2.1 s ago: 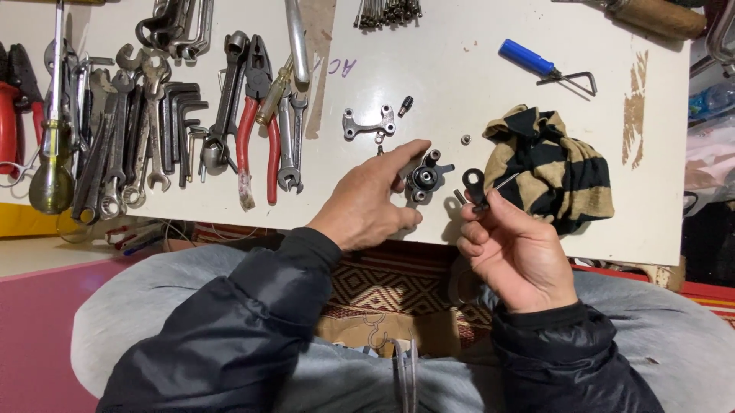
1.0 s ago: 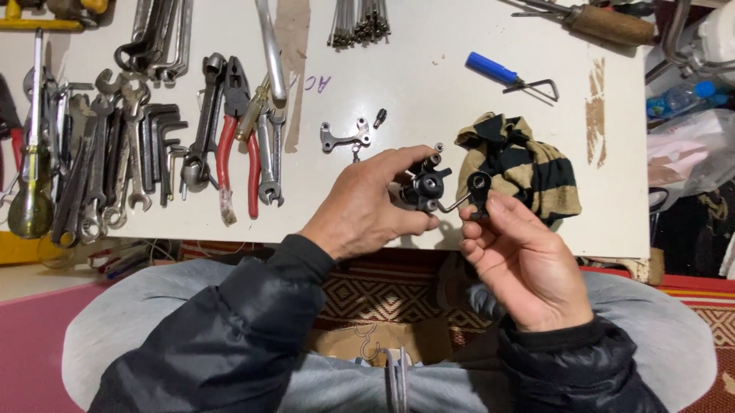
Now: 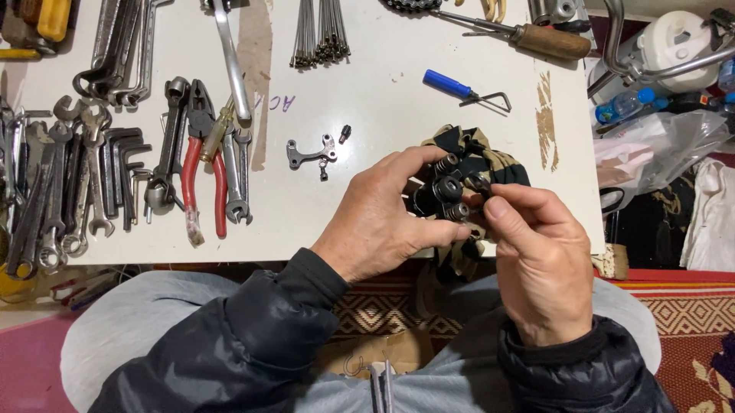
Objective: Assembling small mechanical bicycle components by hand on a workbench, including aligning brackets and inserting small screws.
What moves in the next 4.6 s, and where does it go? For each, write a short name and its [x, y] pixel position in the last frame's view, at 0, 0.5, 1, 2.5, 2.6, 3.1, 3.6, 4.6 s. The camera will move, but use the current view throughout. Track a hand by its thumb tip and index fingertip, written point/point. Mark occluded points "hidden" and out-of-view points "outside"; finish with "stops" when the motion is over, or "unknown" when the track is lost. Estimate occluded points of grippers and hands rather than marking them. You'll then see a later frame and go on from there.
black brake lever arm with eyelet: [480, 189] [475, 191] [466, 191] [462, 195] stops
right hand: [494, 205]/[496, 188] [481, 206]/[490, 190] [473, 207]/[481, 192] [470, 210]/[475, 197] stops

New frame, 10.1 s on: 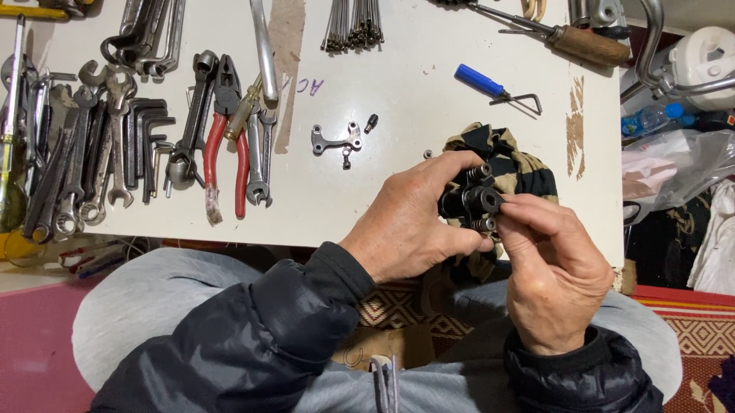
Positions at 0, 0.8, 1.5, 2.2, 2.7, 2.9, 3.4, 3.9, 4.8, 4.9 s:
black brake lever arm with eyelet: [495, 202] [495, 202] [513, 197] [513, 195] [516, 194] [516, 194] [512, 199] [509, 200] [499, 202] [492, 203]
left hand: [483, 244]/[481, 163] [485, 246]/[481, 162] [491, 245]/[486, 156] [498, 244]/[488, 157] [499, 239]/[488, 156] [499, 240]/[490, 156] [501, 243]/[488, 156] [496, 244]/[486, 158] [490, 244]/[481, 156] [485, 241]/[478, 162]
right hand: [504, 216]/[506, 209] [503, 217]/[506, 209] [524, 216]/[526, 197] [525, 214]/[527, 199] [527, 211]/[528, 203] [527, 214]/[525, 202] [523, 220]/[528, 203] [517, 221]/[527, 203] [505, 218]/[512, 210] [500, 218]/[503, 212]

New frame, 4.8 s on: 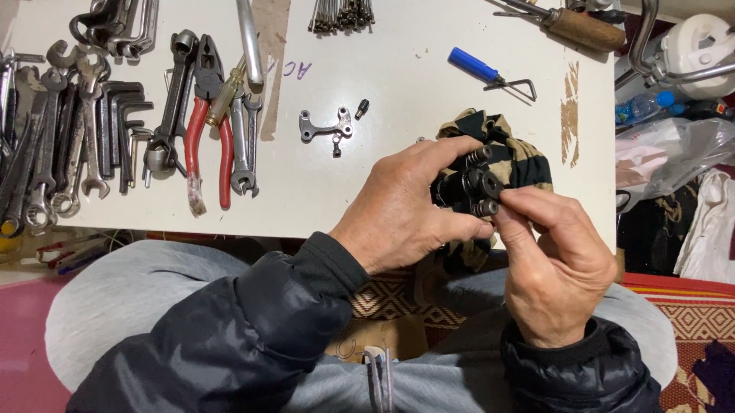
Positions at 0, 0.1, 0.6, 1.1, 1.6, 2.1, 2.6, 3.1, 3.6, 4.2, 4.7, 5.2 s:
black brake caliper body with spring bolts: [467, 186] [462, 187] [419, 197] [404, 195] stops
black brake lever arm with eyelet: [495, 188] [487, 189] [439, 199] [418, 201] [415, 200] [416, 201] [415, 196] stops
left hand: [486, 231]/[477, 141] [481, 229]/[474, 147] [439, 233]/[426, 167] [411, 235]/[407, 169] [410, 230]/[404, 164] [395, 191]/[399, 178] stops
right hand: [501, 204]/[508, 196] [496, 204]/[499, 198] [453, 213]/[448, 205] [426, 210]/[429, 192] [422, 211]/[425, 188] [422, 212]/[425, 193] [414, 210]/[423, 194] [420, 205]/[427, 191] [419, 201]/[420, 201] [415, 200]/[417, 199] stops

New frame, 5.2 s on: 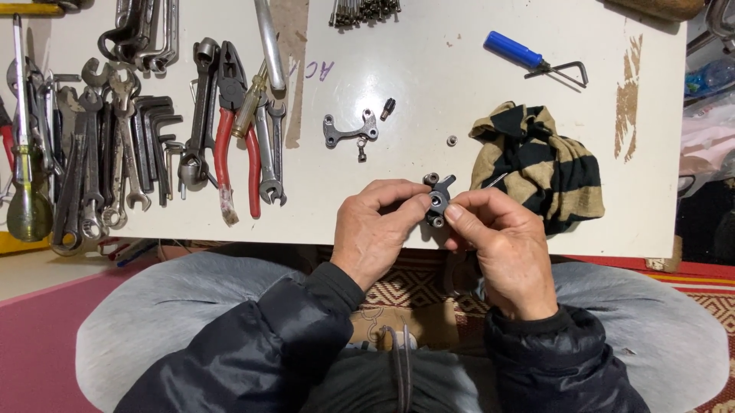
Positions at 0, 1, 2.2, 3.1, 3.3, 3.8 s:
left hand: [428, 198]/[426, 187] [431, 208]/[423, 197] [435, 210]/[444, 190] [437, 208]/[439, 190] [437, 209]/[442, 191] [434, 208]/[437, 170]

